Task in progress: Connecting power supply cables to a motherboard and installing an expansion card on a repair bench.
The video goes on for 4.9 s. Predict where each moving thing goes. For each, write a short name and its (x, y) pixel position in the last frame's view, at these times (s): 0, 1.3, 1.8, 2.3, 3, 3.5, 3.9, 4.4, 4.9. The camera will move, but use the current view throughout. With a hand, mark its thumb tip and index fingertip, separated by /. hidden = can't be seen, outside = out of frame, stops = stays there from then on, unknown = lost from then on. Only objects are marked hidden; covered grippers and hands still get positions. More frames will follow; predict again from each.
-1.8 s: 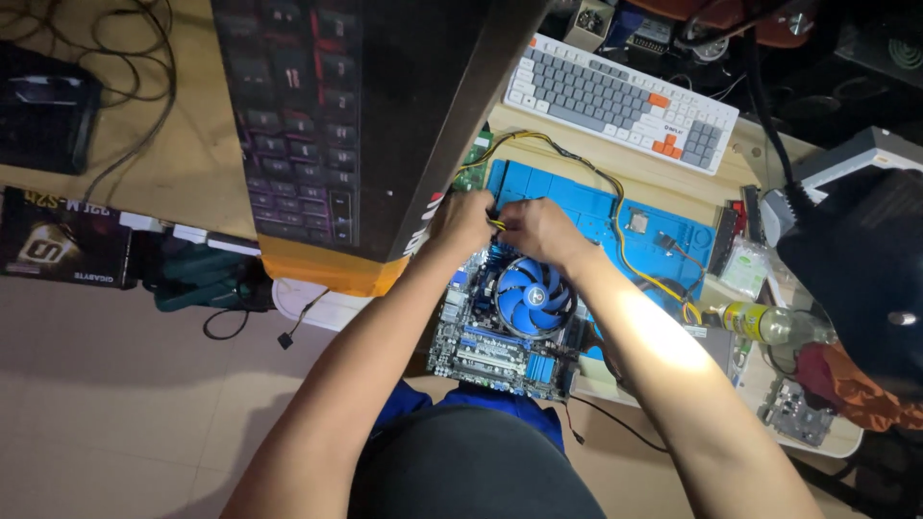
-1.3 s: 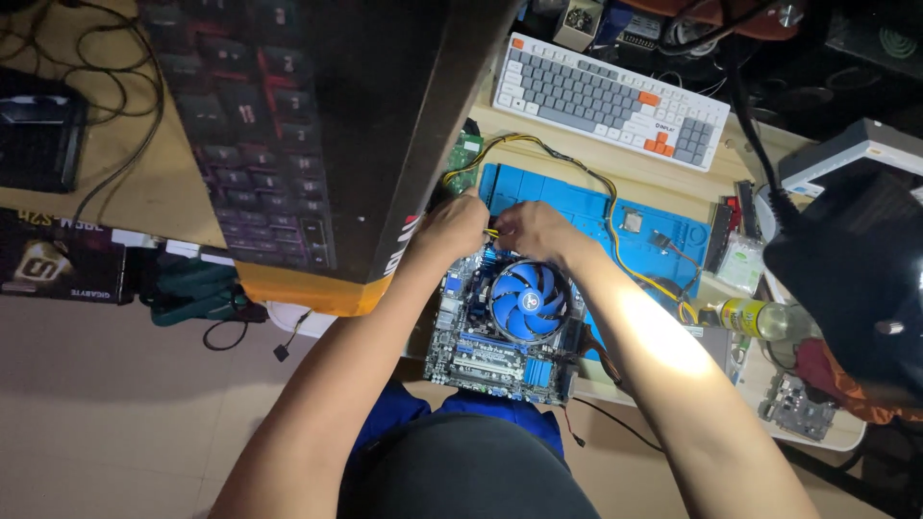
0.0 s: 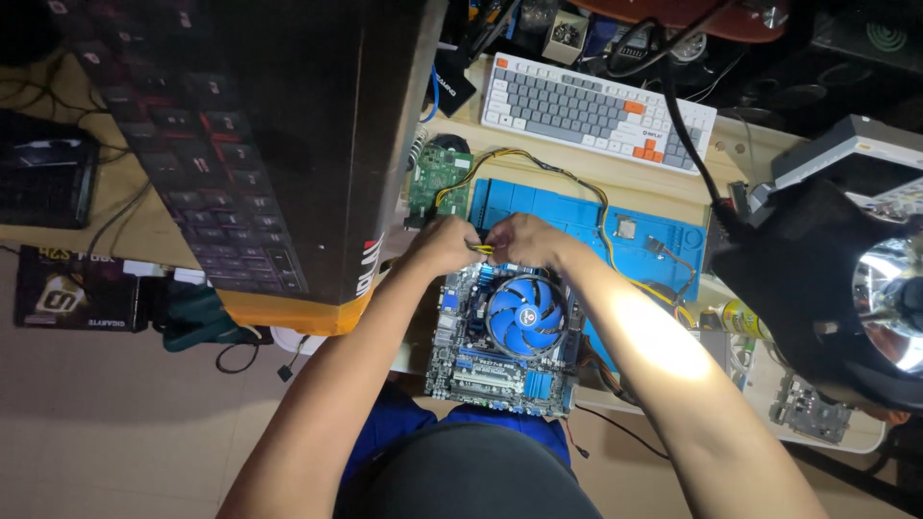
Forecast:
yellow and black power cable: (505, 151) (510, 149) (505, 142) (482, 151) (485, 151) (486, 145) (492, 148) (484, 178) (484, 178)
green graphics card with black cooler: (438, 180) (438, 180) (438, 180) (438, 180) (458, 207) (453, 183) (476, 196) (559, 234) (568, 323)
left hand: (485, 258)/(483, 249) (440, 219)/(429, 232) (437, 206)/(442, 207) (457, 238)/(453, 240) (453, 255)/(455, 250) (456, 242)/(460, 237) (449, 240)/(451, 232) (424, 265)/(424, 269) (534, 316)/(531, 282)
right hand: (484, 265)/(486, 252) (575, 300)/(568, 294) (596, 343)/(593, 337) (549, 260)/(549, 260) (456, 203)/(479, 213) (468, 182)/(466, 184) (493, 196)/(496, 201) (576, 240)/(576, 241) (569, 348)/(576, 363)

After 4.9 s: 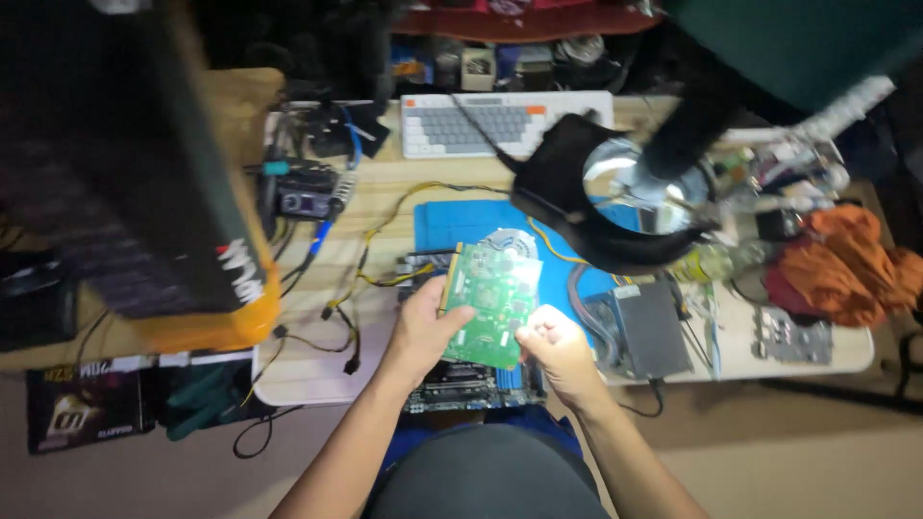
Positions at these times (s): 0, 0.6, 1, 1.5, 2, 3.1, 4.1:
green graphics card with black cooler: (490, 303) (538, 324) (565, 310) (511, 334) (495, 311) (514, 336) (522, 344)
left hand: (472, 308)/(465, 279) (511, 320)/(512, 289) (469, 298)/(467, 291) (481, 310)/(482, 289) (477, 304)/(469, 282) (497, 342)/(487, 308) (512, 349)/(501, 316)
right hand: (513, 330)/(522, 342) (551, 340)/(549, 332) (568, 339)/(580, 329) (561, 334)/(561, 304) (535, 353)/(525, 333) (541, 365)/(518, 342) (546, 378)/(529, 349)

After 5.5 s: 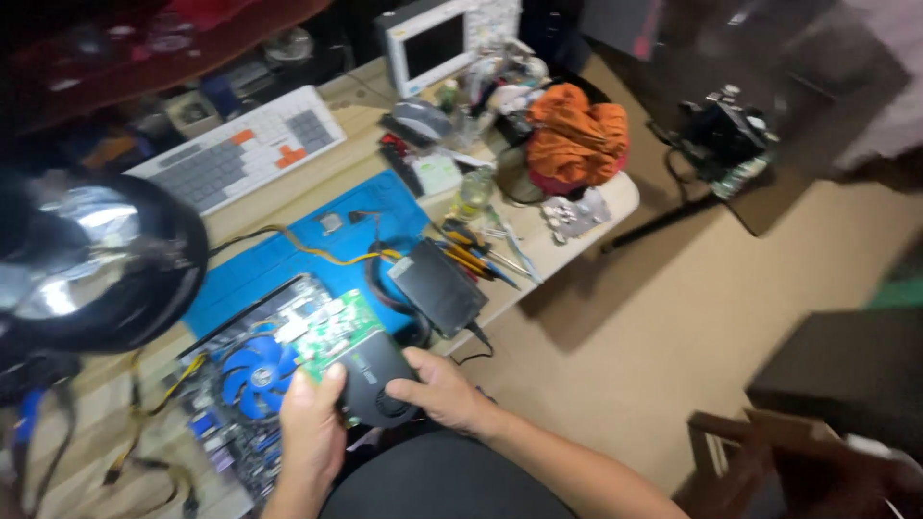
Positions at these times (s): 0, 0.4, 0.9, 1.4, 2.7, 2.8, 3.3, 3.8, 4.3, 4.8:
green graphics card with black cooler: (350, 358) (358, 359) (316, 470) (301, 501) (276, 463) (276, 460) (274, 460) (264, 461) (258, 456) (252, 459)
left hand: (338, 365)/(329, 342) (342, 368)/(332, 339) (301, 502)/(293, 467) outside (253, 509)/(231, 468) (255, 508)/(235, 466) (254, 505)/(236, 470) (230, 495)/(231, 470) (219, 466)/(217, 449) (212, 471)/(206, 458)
right hand: (388, 382)/(382, 371) (396, 377)/(385, 365) (353, 468)/(335, 454) (356, 468)/(321, 476) (315, 460)/(289, 452) (315, 457)/(289, 449) (308, 458)/(289, 449) (302, 450)/(281, 442) (288, 451)/(273, 434) (284, 449)/(270, 436)

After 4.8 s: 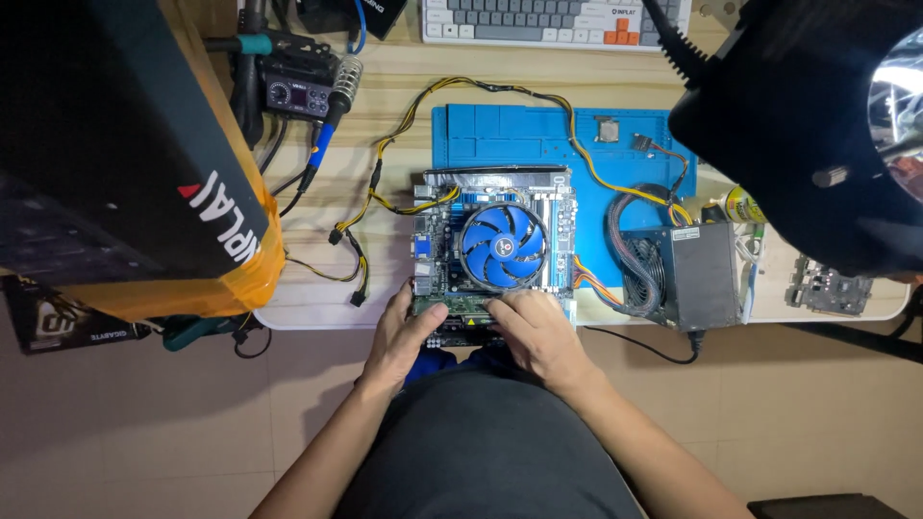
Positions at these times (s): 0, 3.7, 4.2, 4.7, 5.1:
green graphics card with black cooler: (461, 310) hidden hidden hidden (615, 317)
right hand: (494, 323)/(487, 303) (857, 360)/(857, 356) outside outside outside

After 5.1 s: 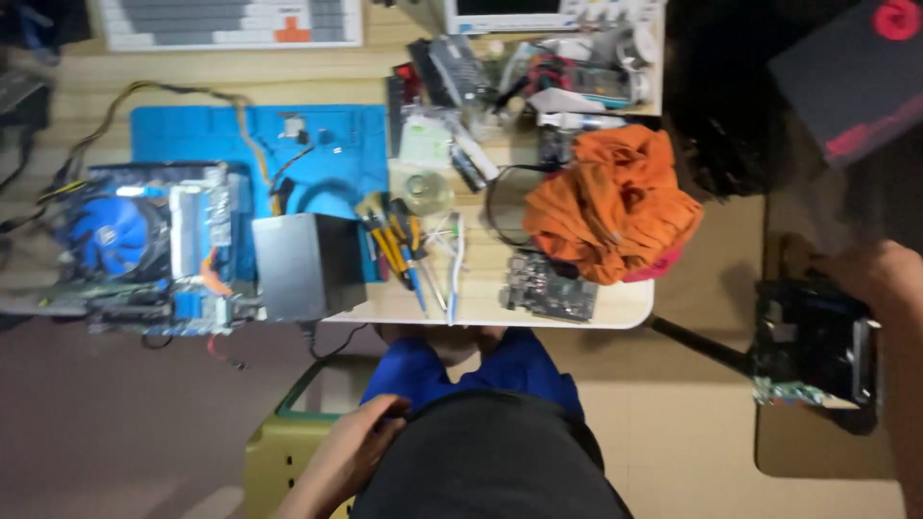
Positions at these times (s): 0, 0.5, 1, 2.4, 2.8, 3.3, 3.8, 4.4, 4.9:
green motherboard with black fan: (812, 343) (813, 345) (816, 343) (873, 367) (871, 360) (857, 356) (843, 358) stops
left hand: (409, 417)/(413, 408) (402, 420)/(412, 409) (408, 416)/(413, 398) (781, 307)/(777, 295) (780, 302)/(790, 301) (769, 308)/(776, 306) (749, 310)/(763, 306) (765, 311)/(776, 309) (762, 320)/(769, 316)
right hand: (805, 262)/(829, 246) (819, 266)/(834, 266) (813, 265)/(844, 264) (821, 348)/(825, 317) (839, 362)/(844, 330) (814, 363)/(821, 327) (792, 360)/(803, 336) (796, 359)/(807, 334) (803, 368)/(808, 336)

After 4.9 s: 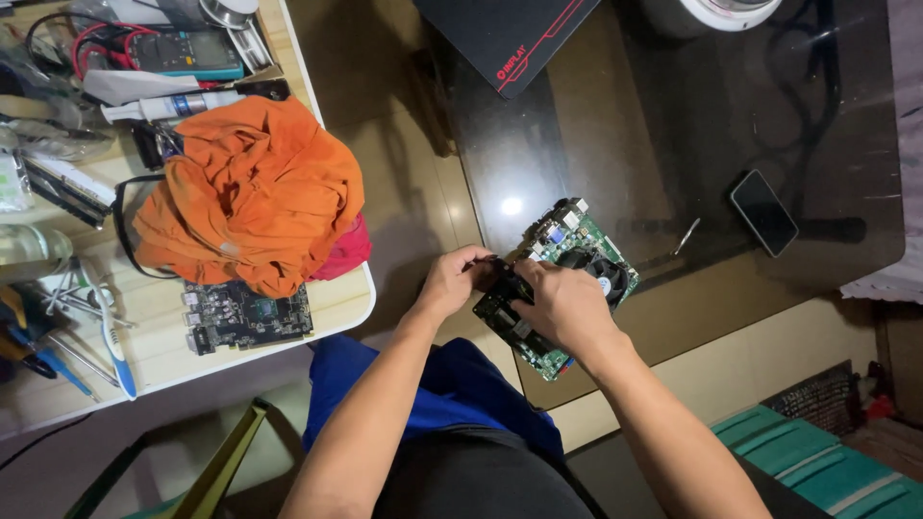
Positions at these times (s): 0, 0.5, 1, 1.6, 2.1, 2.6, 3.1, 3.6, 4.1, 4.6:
right hand: (519, 309)/(521, 274) (520, 310)/(522, 273) (524, 309)/(526, 271) (521, 308)/(527, 277) (525, 305)/(531, 273) (521, 305)/(530, 275) (518, 309)/(527, 274) (523, 311)/(542, 264) (523, 316)/(540, 279) (521, 315)/(538, 281)

